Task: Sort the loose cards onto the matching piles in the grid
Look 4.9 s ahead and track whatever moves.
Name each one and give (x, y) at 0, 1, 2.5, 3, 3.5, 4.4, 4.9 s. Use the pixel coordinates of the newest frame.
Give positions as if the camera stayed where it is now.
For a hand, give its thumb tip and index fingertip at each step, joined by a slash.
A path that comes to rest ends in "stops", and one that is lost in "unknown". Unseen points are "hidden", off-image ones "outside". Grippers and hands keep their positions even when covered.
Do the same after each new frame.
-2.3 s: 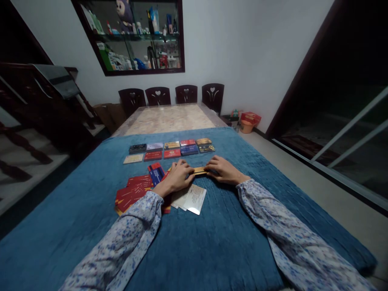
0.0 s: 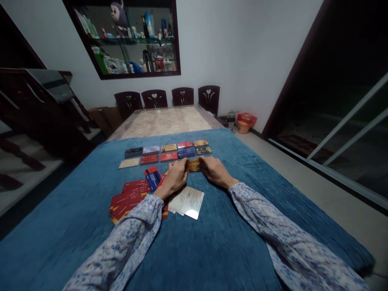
gold card: (194, 165) (195, 166) (200, 152) (201, 146) (201, 143) stops
left hand: (185, 172)/(188, 161) (186, 173)/(188, 161) (193, 159)/(193, 154) (194, 153)/(194, 148) (195, 148)/(193, 146) stops
right hand: (203, 168)/(198, 159) (205, 170)/(200, 160) (210, 157)/(206, 154) (210, 150)/(207, 146) (210, 146)/(205, 142) (208, 145)/(206, 144) (207, 145)/(203, 145)

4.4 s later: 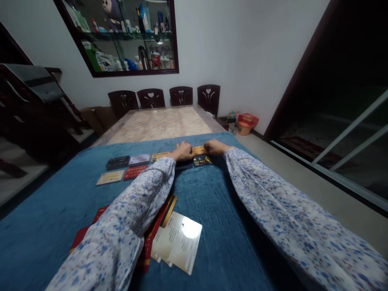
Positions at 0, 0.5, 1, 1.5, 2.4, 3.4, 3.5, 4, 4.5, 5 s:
black card with white back: (183, 242) (183, 242) (183, 242) (183, 242) (183, 242) (183, 242) (183, 242) (184, 244) (185, 246) (194, 217)
left hand: (194, 156)/(191, 156) (194, 156)/(191, 156) (193, 156)/(191, 156) (193, 155)/(191, 155) (184, 164)/(187, 158) (175, 205)/(180, 199) (175, 209)/(180, 204) (177, 238)/(175, 231) (176, 237)/(175, 231) (184, 223)/(184, 213)
right hand: (207, 153)/(205, 151) (206, 153)/(202, 151) (208, 155)/(203, 152) (209, 155)/(201, 146) (209, 157)/(205, 157) (192, 196)/(191, 197) (191, 199)/(189, 199) (182, 222)/(183, 211) (182, 223)/(185, 215) (195, 199)/(198, 197)

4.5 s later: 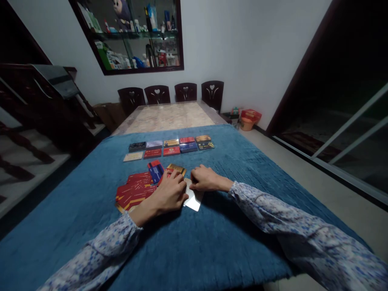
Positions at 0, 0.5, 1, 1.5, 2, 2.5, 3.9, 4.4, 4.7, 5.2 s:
black card with white back: (193, 196) (200, 179) (201, 175) (201, 175) (201, 175) (200, 173) (196, 169) stops
left hand: (186, 195)/(185, 192) (192, 186)/(191, 181) (198, 185)/(195, 182) (201, 187)/(194, 183) (201, 187)/(196, 185) (198, 184)/(194, 188) (186, 170)/(193, 164) (186, 173)/(191, 165) (188, 176)/(190, 163) (188, 177)/(190, 163)
right hand: (190, 187)/(192, 183) (200, 172)/(202, 172) (206, 169)/(205, 166) (211, 178)/(204, 172) (211, 179)/(203, 173) (209, 177)/(203, 176) (206, 166)/(201, 162) (206, 169)/(199, 160) stops

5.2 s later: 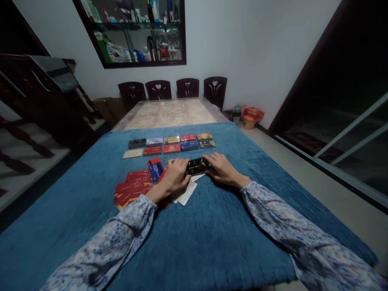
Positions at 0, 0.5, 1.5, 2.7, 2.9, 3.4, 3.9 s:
black card with white back: (197, 167) (200, 165) (208, 144) stops
left hand: (188, 175)/(191, 161) (191, 174)/(193, 161) (201, 150)/(202, 146) (200, 149)/(201, 145) (200, 149)/(202, 146) (199, 147)/(201, 146) (192, 153)/(195, 155)
right hand: (206, 170)/(200, 157) (207, 170)/(202, 158) (216, 149)/(211, 143) (214, 148)/(210, 144) (214, 148)/(210, 144) (214, 147)/(210, 142) (215, 148)/(213, 150)

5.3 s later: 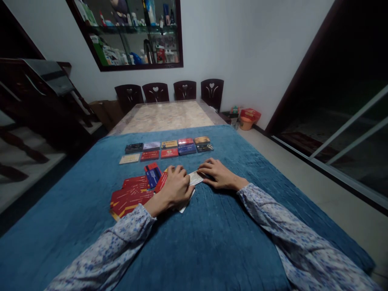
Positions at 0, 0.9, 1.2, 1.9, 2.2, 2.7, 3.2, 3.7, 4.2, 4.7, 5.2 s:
left hand: (194, 186)/(189, 186) (186, 182)/(192, 183) (185, 179)/(192, 178) (186, 177)/(195, 167) (185, 177)/(193, 167) (185, 177)/(192, 165) (187, 178)/(192, 166) (188, 179)/(191, 168) (189, 180)/(192, 170) stops
right hand: (202, 181)/(196, 174) (203, 175)/(201, 175) (207, 169)/(201, 171) (207, 169)/(201, 168) (205, 170)/(201, 167) (205, 176)/(198, 165) (205, 177)/(199, 164) (203, 177)/(199, 166) (205, 178)/(199, 166) (206, 177)/(201, 165) (205, 176)/(202, 168)

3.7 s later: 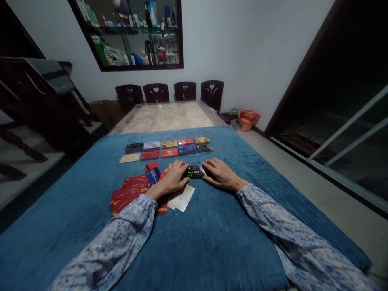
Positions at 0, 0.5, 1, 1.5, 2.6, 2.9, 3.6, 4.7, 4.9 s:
black card with white back: (195, 171) (196, 172) (197, 172) (197, 172) (204, 156) (206, 150) (206, 146) stops
left hand: (188, 178)/(192, 168) (189, 180)/(192, 170) (190, 180)/(192, 172) (192, 179)/(191, 171) (198, 163)/(198, 157) (199, 156)/(200, 150) (198, 153)/(200, 146) (199, 153)/(200, 149) (198, 153)/(200, 151)
right hand: (203, 177)/(199, 166) (205, 178)/(199, 165) (206, 177)/(201, 165) (205, 176)/(202, 168) (213, 162)/(207, 155) (214, 155)/(208, 149) (213, 151)/(207, 146) stops

